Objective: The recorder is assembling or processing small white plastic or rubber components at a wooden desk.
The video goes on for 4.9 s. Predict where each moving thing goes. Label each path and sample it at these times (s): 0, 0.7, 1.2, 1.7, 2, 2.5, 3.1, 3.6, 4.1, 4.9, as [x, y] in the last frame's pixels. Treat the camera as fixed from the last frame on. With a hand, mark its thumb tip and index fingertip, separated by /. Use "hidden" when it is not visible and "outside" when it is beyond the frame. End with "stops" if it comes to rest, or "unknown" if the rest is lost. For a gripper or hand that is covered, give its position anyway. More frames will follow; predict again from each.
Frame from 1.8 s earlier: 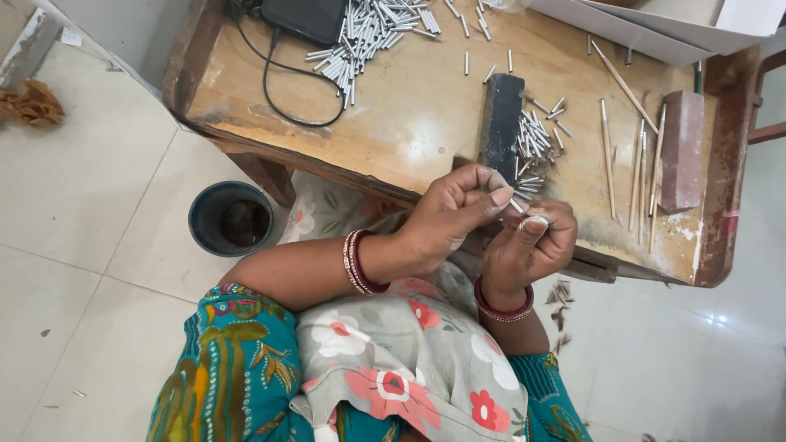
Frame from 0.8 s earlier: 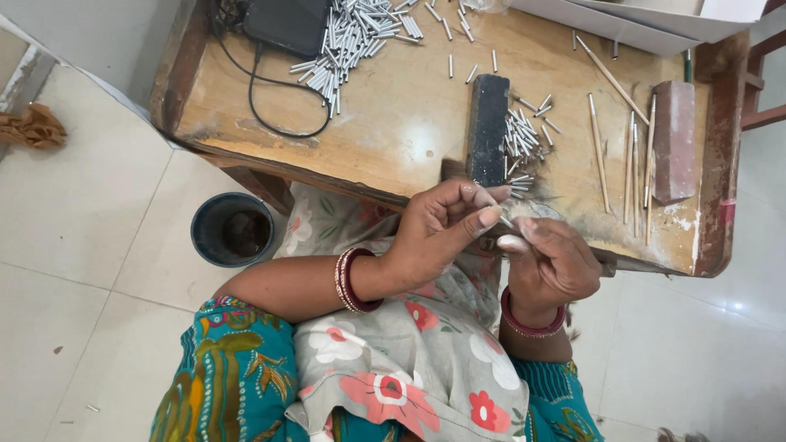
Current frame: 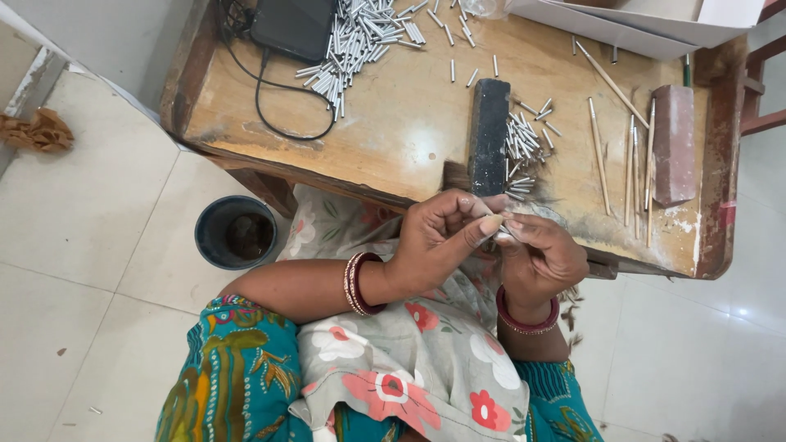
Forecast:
left hand: [488, 226]/[490, 226] [476, 190]/[475, 166] [489, 198]/[481, 139] [447, 196]/[447, 173] [450, 196]/[447, 186] [494, 221]/[480, 220] [472, 206]/[468, 207] [487, 199]/[472, 198] [389, 41]/[386, 39] [425, 63]/[423, 54]
right hand: [503, 225]/[515, 229] [516, 187]/[527, 188] [484, 201]/[495, 191] [463, 184]/[468, 192] [466, 186]/[472, 190] [498, 228]/[515, 226] [498, 234]/[512, 218] [500, 213]/[507, 210] [552, 228]/[556, 221] [543, 227]/[547, 218]

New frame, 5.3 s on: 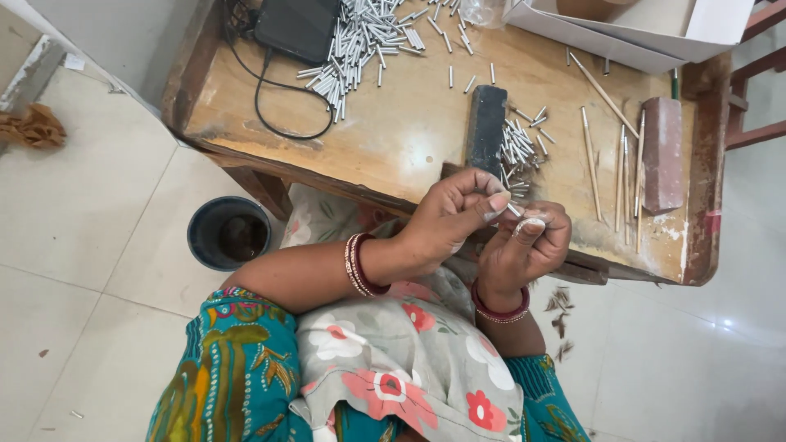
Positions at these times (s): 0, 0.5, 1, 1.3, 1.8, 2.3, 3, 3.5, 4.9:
small silver metal tube: [513, 210] [507, 225] [505, 229] [499, 229] [498, 235] hidden hidden hidden hidden
tuft of brown bristles: hidden hidden hidden hidden hidden hidden [450, 186] [464, 189] [496, 213]
left hand: [500, 199]/[501, 199] [492, 219]/[494, 216] [489, 220]/[489, 221] [487, 223]/[490, 221] [484, 228]/[482, 235] [457, 203]/[455, 151] [437, 183]/[434, 139] [449, 198]/[444, 193] [467, 175]/[458, 166]
right hand: [535, 225]/[530, 218] [503, 229]/[522, 229] [502, 231]/[524, 228] [496, 231]/[513, 232] [497, 231]/[506, 237] [512, 182]/[530, 170] [455, 193]/[460, 194] [486, 191]/[491, 188] [504, 218]/[509, 215]

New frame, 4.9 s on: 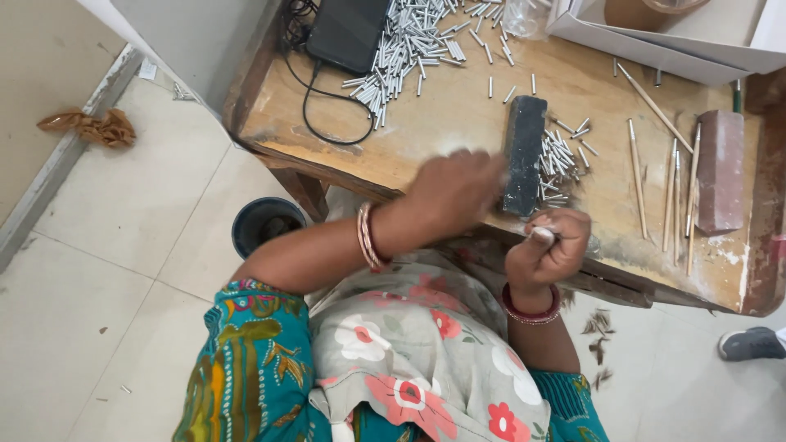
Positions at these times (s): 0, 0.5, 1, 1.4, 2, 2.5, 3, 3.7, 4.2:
small silver metal tube: [419, 85] [472, 148] [538, 226] [533, 236] [535, 241] [534, 241] [530, 217] hidden hidden
tuft of brown bristles: [528, 221] [542, 228] hidden hidden hidden hidden hidden hidden hidden
left hand: [501, 182]/[492, 173] [475, 132]/[484, 119] [523, 216]/[528, 215] [517, 232]/[523, 229] [513, 235]/[517, 232] [518, 240]/[526, 240] [509, 210]/[515, 199] [473, 173]/[456, 121] [478, 211]/[477, 194]
right hand: [537, 226]/[542, 223] [558, 234]/[563, 228] [560, 244]/[558, 237] [541, 247]/[559, 249] [537, 244]/[550, 241] [536, 238]/[541, 245] [541, 210]/[545, 214] [502, 205]/[513, 200] [492, 203]/[498, 201]

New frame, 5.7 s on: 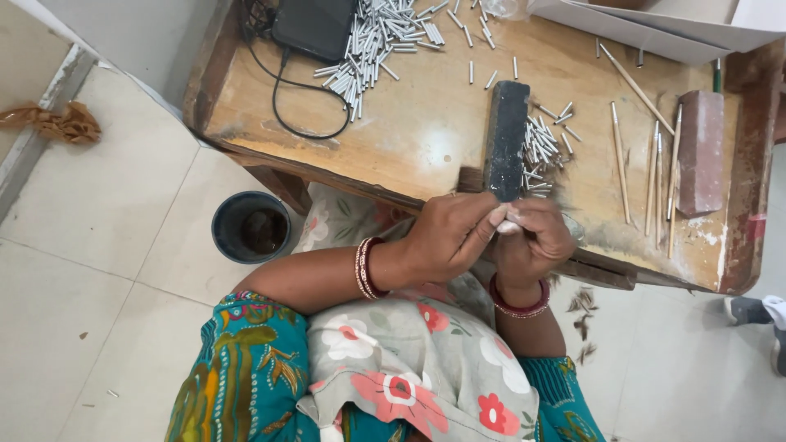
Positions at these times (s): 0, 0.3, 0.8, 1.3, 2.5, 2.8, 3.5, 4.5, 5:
small silver metal tube: [389, 71] [417, 100] [469, 155] [531, 219] [522, 234] [520, 229] [507, 207] hidden hidden
left hand: [501, 215]/[492, 220] [415, 107]/[422, 96] [505, 167]/[510, 156] [517, 210]/[520, 210] [506, 226]/[510, 224] [501, 225]/[504, 223] [484, 196]/[480, 196] [463, 165]/[453, 121] [463, 195]/[460, 182]
right hand: [503, 216]/[513, 213] [536, 213]/[536, 211] [543, 218]/[542, 211] [553, 236]/[552, 227] [523, 228]/[535, 232] [515, 229]/[529, 231] [530, 218]/[539, 216] [478, 201]/[488, 194] [476, 186]/[482, 183]

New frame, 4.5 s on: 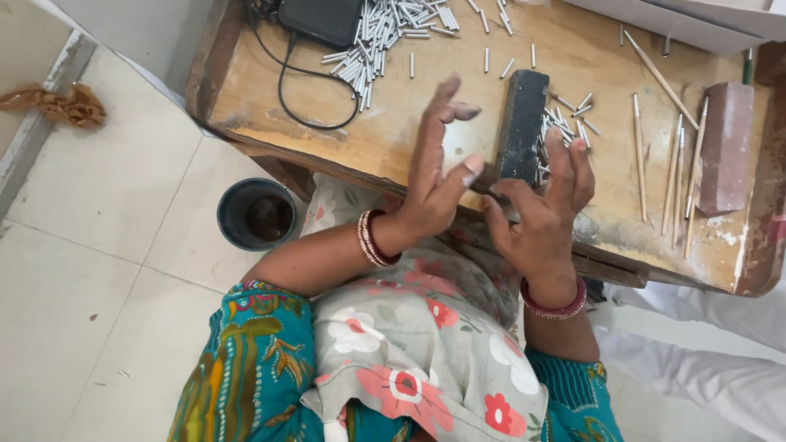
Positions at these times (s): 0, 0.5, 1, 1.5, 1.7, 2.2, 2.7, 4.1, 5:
small silver metal tube: [411, 65] [411, 65] [411, 65] [411, 65] [411, 65] [411, 65] hidden [521, 222] [521, 227]
tuft of brown bristles: [484, 190] [480, 180] [524, 208] [524, 215] hidden hidden hidden hidden hidden
left hand: [476, 161]/[468, 114] [474, 190]/[472, 177] [510, 202]/[494, 199] [507, 222]/[500, 212] [507, 200]/[497, 202] [497, 168]/[491, 156] [451, 99]/[469, 87] [505, 215]/[509, 213] [510, 226]/[507, 235]
right hand: [490, 197]/[500, 190] [488, 181]/[495, 178] [528, 216]/[543, 210] [543, 223]/[542, 220] [518, 231]/[537, 205] [533, 213]/[537, 207] [563, 215]/[568, 206] [529, 226]/[545, 225] [531, 225]/[534, 234]

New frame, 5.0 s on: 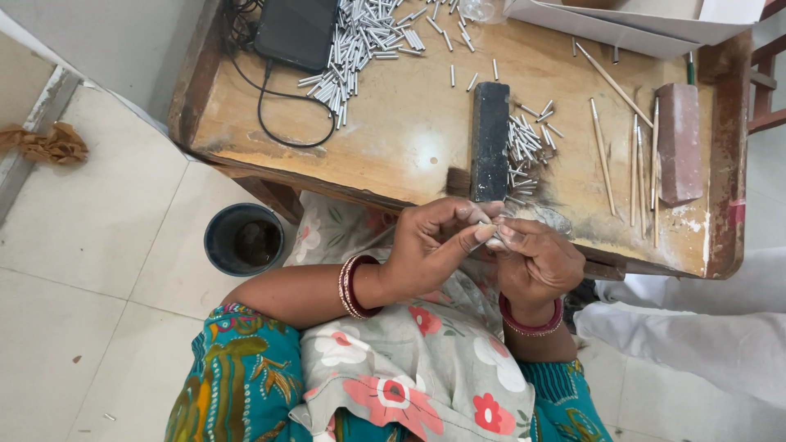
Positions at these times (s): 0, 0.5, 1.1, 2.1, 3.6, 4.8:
small silver metal tube: hidden hidden hidden hidden [515, 212] [505, 231]
left hand: [484, 230]/[482, 239] [457, 198]/[460, 164] [436, 164]/[423, 122] [493, 212]/[480, 214] [500, 203]/[505, 203] [491, 226]/[493, 224]
right hand: [504, 227]/[508, 236] [495, 190]/[506, 179] [459, 187]/[463, 186] [502, 211]/[510, 207] [535, 231]/[534, 221] [513, 226]/[518, 228]

